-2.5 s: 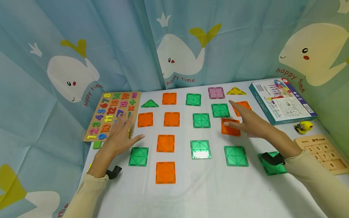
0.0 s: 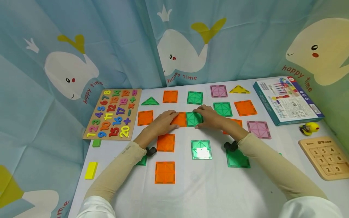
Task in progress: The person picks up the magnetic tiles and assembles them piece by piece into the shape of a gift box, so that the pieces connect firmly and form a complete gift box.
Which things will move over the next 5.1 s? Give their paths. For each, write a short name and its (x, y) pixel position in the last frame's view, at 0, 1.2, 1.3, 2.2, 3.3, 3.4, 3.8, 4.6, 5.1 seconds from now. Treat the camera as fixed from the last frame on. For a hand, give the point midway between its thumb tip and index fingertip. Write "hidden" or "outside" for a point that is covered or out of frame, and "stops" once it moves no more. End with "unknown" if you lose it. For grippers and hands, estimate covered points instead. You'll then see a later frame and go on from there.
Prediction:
orange square magnetic tile: (166, 143) (166, 143) (166, 143) (169, 142) (179, 134) stops
green square magnetic tile: (201, 150) (201, 150) (201, 150) (202, 143) (197, 134) stops
left hand: (186, 119) (169, 141) (170, 142) (174, 142) (184, 135) (182, 135) (169, 139) (172, 167) (172, 172)
right hand: (200, 119) (212, 141) (210, 145) (211, 144) (205, 136) (206, 135) (222, 134) (242, 157) (243, 158)

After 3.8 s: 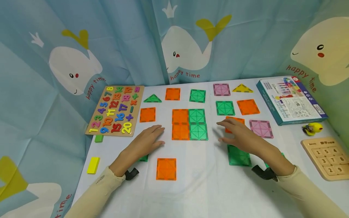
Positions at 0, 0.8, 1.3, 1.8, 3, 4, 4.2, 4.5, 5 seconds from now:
orange square magnetic tile: (166, 169) (166, 169) (166, 169) (168, 165) (180, 149) stops
green square magnetic tile: (239, 156) (239, 156) (238, 155) (235, 156) (200, 149) stops
left hand: (172, 136) (174, 165) (174, 169) (175, 165) (187, 150) (175, 97) (177, 93) (180, 91) (181, 93)
right hand: (225, 133) (244, 156) (245, 157) (241, 158) (206, 153) (211, 100) (209, 96) (206, 94) (205, 95)

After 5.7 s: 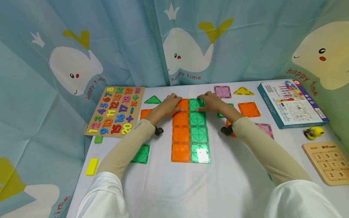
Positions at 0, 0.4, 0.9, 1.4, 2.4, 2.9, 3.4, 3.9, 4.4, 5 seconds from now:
orange square magnetic tile: (145, 113) (145, 113) (145, 113) (149, 117) (162, 118) (166, 118) stops
green square magnetic tile: (224, 112) (224, 112) (224, 112) (225, 111) (217, 116) (215, 118) stops
green square magnetic tile: (141, 154) (141, 154) (141, 154) (141, 154) (141, 154) (141, 154) (141, 154) (141, 154) (141, 154) (145, 149)
orange square magnetic tile: (230, 127) (230, 127) (230, 127) (230, 127) (230, 127) (230, 127) (230, 127) (237, 131) (237, 132) (234, 135)
left hand: (190, 104) (187, 104) (164, 105) (157, 116) (171, 117) (175, 118) (161, 119) (149, 142) (150, 154) (155, 148)
right hand: (203, 104) (206, 105) (228, 105) (232, 110) (222, 116) (217, 118) (236, 116) (241, 131) (242, 132) (241, 138)

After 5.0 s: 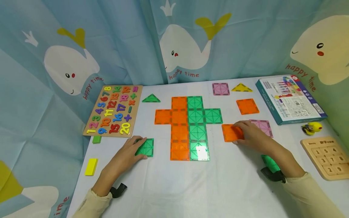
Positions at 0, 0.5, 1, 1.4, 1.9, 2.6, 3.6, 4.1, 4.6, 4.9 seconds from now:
green square magnetic tile: (213, 116) (213, 116) (213, 116) (213, 116) (213, 116) (213, 115) (213, 115) (212, 113) (207, 111) (206, 108)
green square magnetic tile: (144, 148) (157, 140) (162, 132) stops
orange square magnetic tile: (232, 133) (224, 135) (216, 132) (216, 132) (216, 132) (215, 132) (215, 133) (215, 131) (210, 129) (208, 130)
left hand: (154, 147) (166, 140) (172, 133) (173, 132) (176, 105) (196, 103) (196, 103) (195, 98) (196, 98) (196, 101)
right hand: (239, 135) (230, 137) (222, 134) (222, 133) (228, 121) (225, 124) (225, 124) (226, 121) (217, 118) (212, 118)

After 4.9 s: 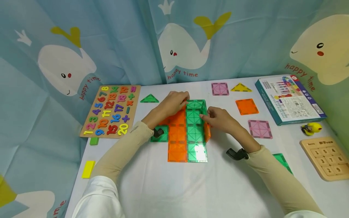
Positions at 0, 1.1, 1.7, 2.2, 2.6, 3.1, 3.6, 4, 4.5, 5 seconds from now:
orange square magnetic tile: (177, 152) (177, 152) (177, 152) (177, 152) (177, 152) (176, 150) (176, 146) (176, 142) stops
orange square magnetic tile: (165, 122) (165, 122) (165, 122) (161, 117) (161, 115) (163, 113) (167, 112) (168, 110) (170, 108) (170, 108)
green square magnetic tile: (160, 134) (160, 134) (160, 134) (159, 133) (160, 132) (162, 131) (164, 130) (165, 130) stops
left hand: (195, 102) (165, 108) (160, 124) (163, 123) (163, 121) (164, 119) (169, 116) (171, 117) (175, 117) (176, 118)
right hand: (211, 118) (206, 117) (188, 150) (188, 152) (188, 152) (190, 152) (193, 153) (197, 147) (196, 141) (206, 122)

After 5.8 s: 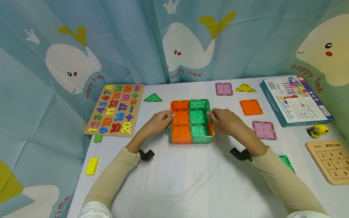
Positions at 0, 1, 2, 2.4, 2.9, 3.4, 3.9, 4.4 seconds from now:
orange square magnetic tile: (251, 107) (251, 107) (246, 106) (234, 101) (199, 101) (181, 108) stops
left hand: (179, 119) (175, 105) (179, 106) unknown
right hand: (217, 119) (243, 98) (257, 110) (244, 103) (208, 101) (190, 108) (189, 109) (196, 104)

